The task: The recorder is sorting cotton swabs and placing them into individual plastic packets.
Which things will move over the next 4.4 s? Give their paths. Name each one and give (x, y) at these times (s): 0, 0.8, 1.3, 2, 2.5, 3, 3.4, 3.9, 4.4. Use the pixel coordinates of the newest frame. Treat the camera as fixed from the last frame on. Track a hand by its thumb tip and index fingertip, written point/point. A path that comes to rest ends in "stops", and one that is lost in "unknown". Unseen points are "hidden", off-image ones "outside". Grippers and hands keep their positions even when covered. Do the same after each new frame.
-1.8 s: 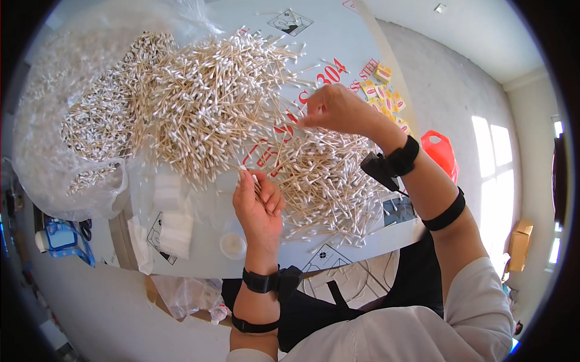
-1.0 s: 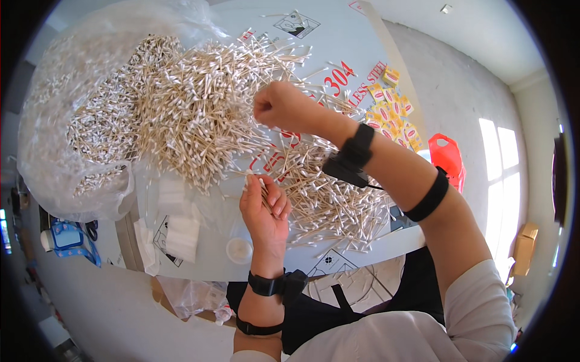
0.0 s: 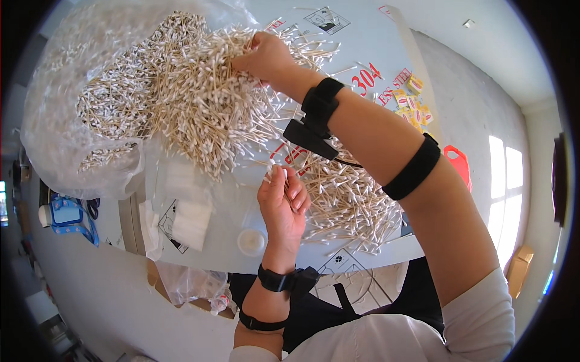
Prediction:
aligned bundle of cotton swabs: (283, 183) (282, 180) (282, 182) (278, 180) (274, 178) (271, 180) stops
clump of cotton swabs: hidden hidden hidden hidden hidden hidden (300, 104) (348, 100) hidden
left hand: (273, 167)/(292, 175) (275, 167)/(294, 174) (274, 166)/(293, 174) (269, 167)/(286, 174) (258, 170)/(285, 173) (254, 170)/(279, 175) stops
right hand: (231, 66)/(251, 52) (261, 57)/(259, 32) (247, 52)/(253, 45) (344, 78)/(348, 85) (321, 111)/(331, 103) (351, 116)/(354, 117) (306, 120)/(318, 108) (352, 111)/(350, 106) (375, 119)/(374, 109)

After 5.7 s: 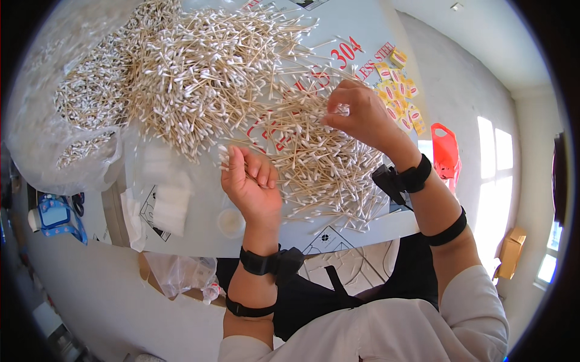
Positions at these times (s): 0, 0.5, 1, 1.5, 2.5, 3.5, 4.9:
aligned bundle of cotton swabs: (237, 162) (238, 163) (236, 162) (238, 165) (243, 161) (246, 159) (257, 162)
left hand: (229, 148)/(246, 157) (233, 148)/(246, 163) (232, 147)/(245, 162) (234, 147)/(244, 163) (243, 148)/(250, 165) (248, 146)/(253, 166) (248, 138)/(263, 141)
right hand: (330, 120)/(335, 110) (244, 115)/(240, 98) (313, 81)/(314, 76) (249, 99)/(247, 82) (258, 59)/(255, 54) (278, 59)/(269, 60) (261, 129)/(263, 130)

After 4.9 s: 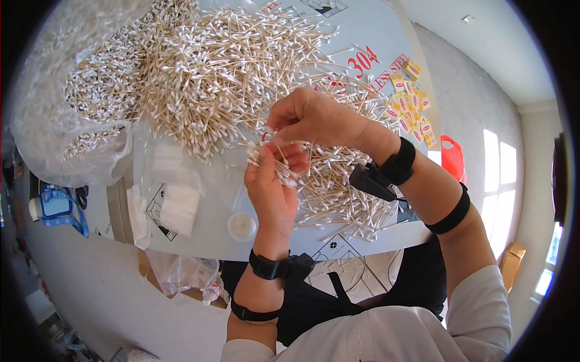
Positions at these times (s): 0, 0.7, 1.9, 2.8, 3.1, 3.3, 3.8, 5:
aligned bundle of cotton swabs: (272, 166) (258, 164) (260, 163) stops
left hand: (264, 141)/(278, 145) (251, 150)/(264, 155) (254, 147)/(269, 156) (256, 147)/(270, 156) (256, 148)/(270, 157) (256, 149)/(269, 158) (264, 149)/(270, 158) (263, 148)/(272, 165)
right hand: (278, 133)/(280, 134) (282, 128)/(289, 121) (318, 92)/(315, 83) (311, 50)/(322, 28) (307, 60)/(316, 50) (312, 80)/(324, 75) (251, 76)/(266, 59) (327, 75)/(338, 74)

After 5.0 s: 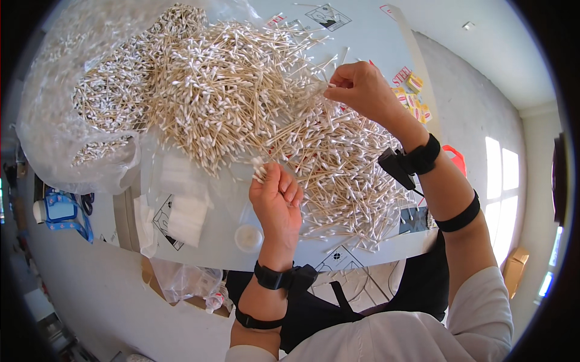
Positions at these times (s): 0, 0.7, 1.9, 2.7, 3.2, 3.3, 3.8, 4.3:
right hand: (332, 91)/(342, 90) (292, 86)/(292, 78) (320, 95)/(327, 86) (324, 92)/(319, 90) (320, 86)/(310, 85) (315, 87)/(306, 86) (310, 93)/(313, 90) (317, 71)/(321, 71)

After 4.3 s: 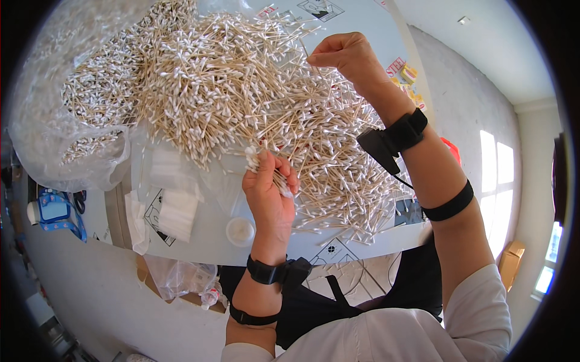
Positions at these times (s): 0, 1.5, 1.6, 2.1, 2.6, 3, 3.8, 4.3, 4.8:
aligned bundle of cotton swabs: (268, 172) (250, 169) stops
clump of cotton swabs: hidden hidden hidden (263, 103) (314, 69) hidden hidden hidden hidden
clump of cotton swabs: hidden hidden hidden hidden hidden hidden hidden (240, 67) (310, 92)
left hand: (262, 153)/(275, 167) (239, 158)/(266, 173) (239, 158)/(266, 173) (238, 159)/(263, 171) stops
right hand: (309, 60)/(314, 60) (314, 73)/(316, 72) (315, 76)/(319, 74) (269, 115)/(273, 102) (322, 73)/(337, 72) (342, 77)/(347, 57) (313, 106)/(320, 92) (248, 82)/(258, 67) (319, 90)/(326, 83)

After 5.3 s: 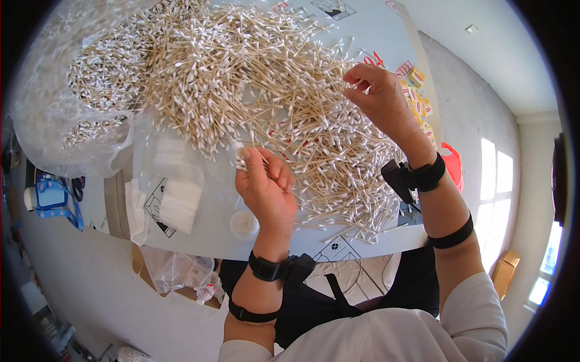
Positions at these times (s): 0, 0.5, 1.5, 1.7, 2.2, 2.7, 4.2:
aligned bundle of cotton swabs: (254, 160) (247, 162) (242, 164) (240, 164) (240, 166) (232, 168) (226, 180)
right hand: (349, 87)/(352, 80) (330, 103)/(337, 84) (329, 99)/(331, 71) (304, 112)/(301, 86) (364, 119)/(365, 108) (317, 131)/(317, 127) (275, 146)/(279, 143)

